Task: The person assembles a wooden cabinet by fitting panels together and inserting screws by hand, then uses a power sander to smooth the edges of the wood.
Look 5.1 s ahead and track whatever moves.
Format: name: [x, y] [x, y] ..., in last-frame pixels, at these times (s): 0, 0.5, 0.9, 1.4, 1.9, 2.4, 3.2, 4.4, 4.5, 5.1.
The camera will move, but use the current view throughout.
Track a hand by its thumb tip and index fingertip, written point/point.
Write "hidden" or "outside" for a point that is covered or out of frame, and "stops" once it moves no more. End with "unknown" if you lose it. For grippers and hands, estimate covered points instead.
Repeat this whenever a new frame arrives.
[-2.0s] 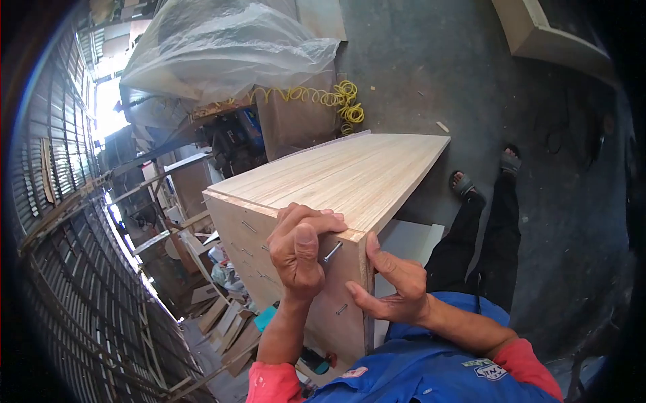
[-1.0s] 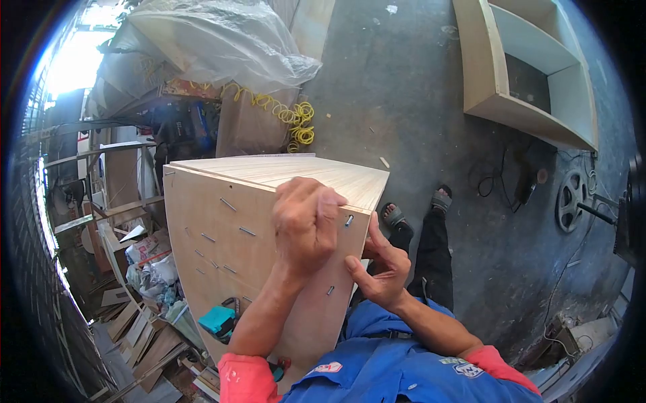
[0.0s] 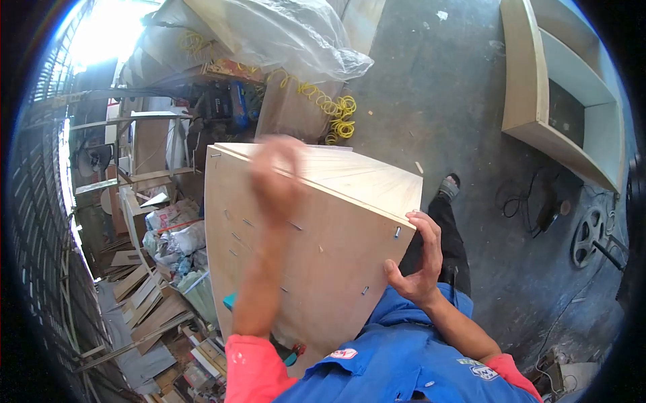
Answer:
wooden side panel with one white face: [338, 173] [339, 178] [341, 177] [358, 176] [359, 176] [371, 180] [359, 178] [349, 175] [350, 176] [352, 179]
left hand: [293, 140]/[298, 148] [217, 141]/[223, 138] [216, 143]/[221, 138] [374, 200]/[376, 201] [379, 209]/[379, 206] [384, 209]/[382, 206] [247, 143]/[248, 146] [217, 133]/[219, 140] stops

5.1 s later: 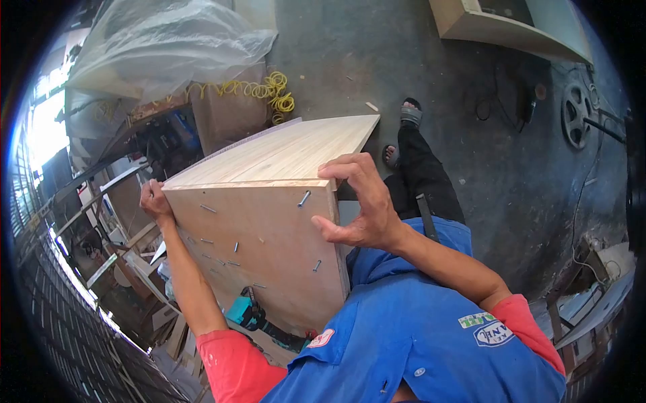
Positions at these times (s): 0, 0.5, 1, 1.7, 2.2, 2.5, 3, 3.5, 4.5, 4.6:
wooden side panel with one white face: [283, 153] [285, 153] [281, 148] [255, 132] [263, 81] [238, 61] [220, 61] stops
left hand: [151, 177]/[158, 180] [150, 177]/[159, 180] [151, 181]/[147, 180] [285, 221]/[250, 212] [267, 243]/[242, 244] [280, 269]/[272, 281] [354, 209]/[327, 200] [357, 230]/[332, 216] [362, 182]/[343, 167] [434, 175]/[418, 161]
right hand: [321, 214]/[325, 171] [321, 214]/[323, 169] [344, 163]/[328, 148] [254, 120]/[263, 93] [171, 78]/[168, 72] [145, 52]/[140, 56] [138, 46]/[132, 55] [159, 38]/[142, 46] [530, 110]/[526, 104] [546, 134]/[542, 128]

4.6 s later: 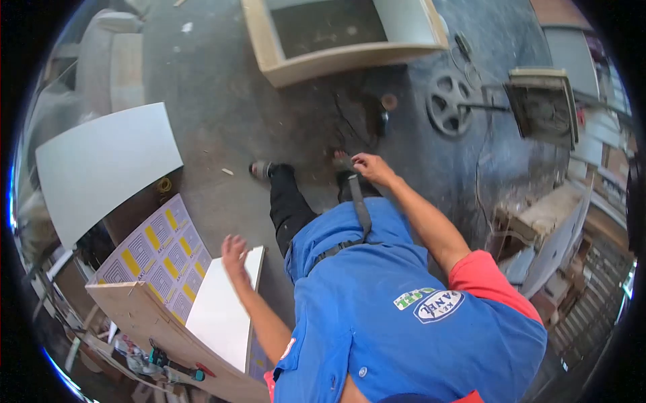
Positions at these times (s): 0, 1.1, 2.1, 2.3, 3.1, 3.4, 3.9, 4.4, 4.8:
teal power sander with yellow disc: [383, 116] [383, 116] [414, 130] [426, 171] [307, 351] [262, 306] [135, 152] [122, 170] [139, 186]
left hand: [237, 244]/[229, 234] [355, 160]/[349, 160] [428, 146]/[420, 144] [449, 221]/[437, 208] outside/[225, 394] [214, 365]/[195, 340] [200, 226]/[191, 218] [176, 231]/[174, 229] [168, 303]/[156, 301]
right hand: [357, 164]/[355, 157] [428, 179]/[431, 165] [441, 135]/[444, 124] [434, 162]/[434, 141] [341, 355]/[304, 355] [271, 323]/[261, 310] [107, 188]/[117, 177] [102, 197]/[107, 181] [130, 196]/[144, 189]

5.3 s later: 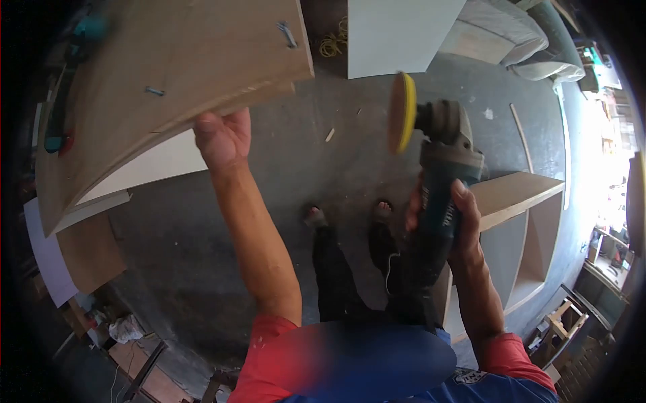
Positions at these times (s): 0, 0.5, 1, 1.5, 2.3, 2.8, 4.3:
teal power sander with yellow disc: [444, 176] [385, 145] [376, 135] [377, 144] [376, 128] [367, 101] [379, 140]
left hand: [200, 117]/[197, 64] [186, 102]/[179, 47] [181, 102]/[175, 51] [189, 101]/[182, 48] [184, 102]/[177, 51] [189, 103]/[180, 45] [181, 101]/[178, 49]
right hand: [459, 177]/[421, 174] [391, 145]/[363, 154] [380, 139]/[356, 148] [380, 144]/[358, 149] [382, 130]/[354, 142] [368, 105]/[344, 120] [393, 138]/[357, 155]

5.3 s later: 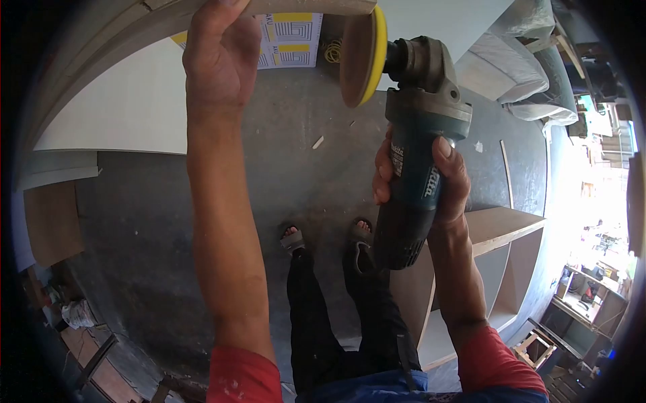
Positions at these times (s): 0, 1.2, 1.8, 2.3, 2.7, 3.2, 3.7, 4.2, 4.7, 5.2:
teal power sander with yellow disc: [424, 131] [423, 126] [417, 88] [421, 72] [426, 107] [418, 100] [428, 68] [429, 113] [423, 133] [421, 126]
right hand: [448, 137]/[388, 135] [437, 127]/[379, 123] [431, 92]/[383, 97] [438, 74]/[384, 88] [447, 118]/[381, 110] [438, 107]/[376, 104] [440, 67]/[391, 85] [443, 114]/[389, 123] [434, 140]/[381, 138] [435, 127]/[380, 125]

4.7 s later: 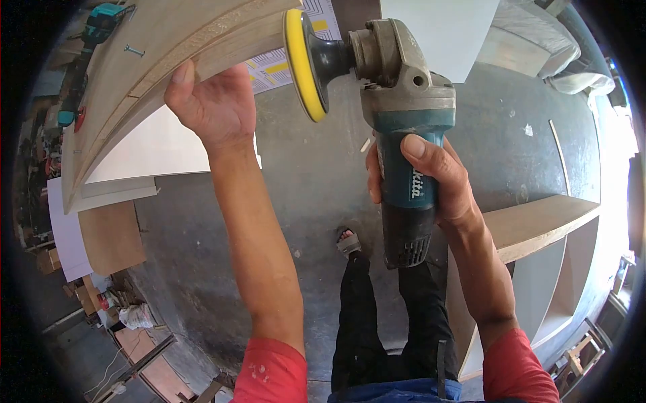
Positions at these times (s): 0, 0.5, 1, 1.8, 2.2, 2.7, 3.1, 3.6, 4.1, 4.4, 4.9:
teal power sander with yellow disc: [409, 131] [407, 124] [411, 119] [399, 88] [393, 88] [393, 69] [396, 70] [395, 79] [400, 101] [401, 114] [403, 134]
left hand: [168, 63]/[183, 20] [170, 67]/[172, 15] [184, 62]/[196, 38] [173, 63]/[183, 16] [167, 66]/[177, 20] [167, 66]/[174, 16] [164, 68]/[177, 18] [167, 67]/[176, 21] [164, 70]/[177, 25] [165, 68]/[180, 25] [170, 69]/[184, 27]
right hand: [410, 138]/[375, 143] [412, 124]/[374, 130] [427, 112]/[380, 119] [408, 83]/[373, 106] [396, 88]/[368, 95] [395, 61]/[366, 83] [400, 69]/[369, 90] [393, 79]/[367, 98] [395, 106]/[367, 116] [399, 120]/[371, 122] [398, 143]/[373, 134]

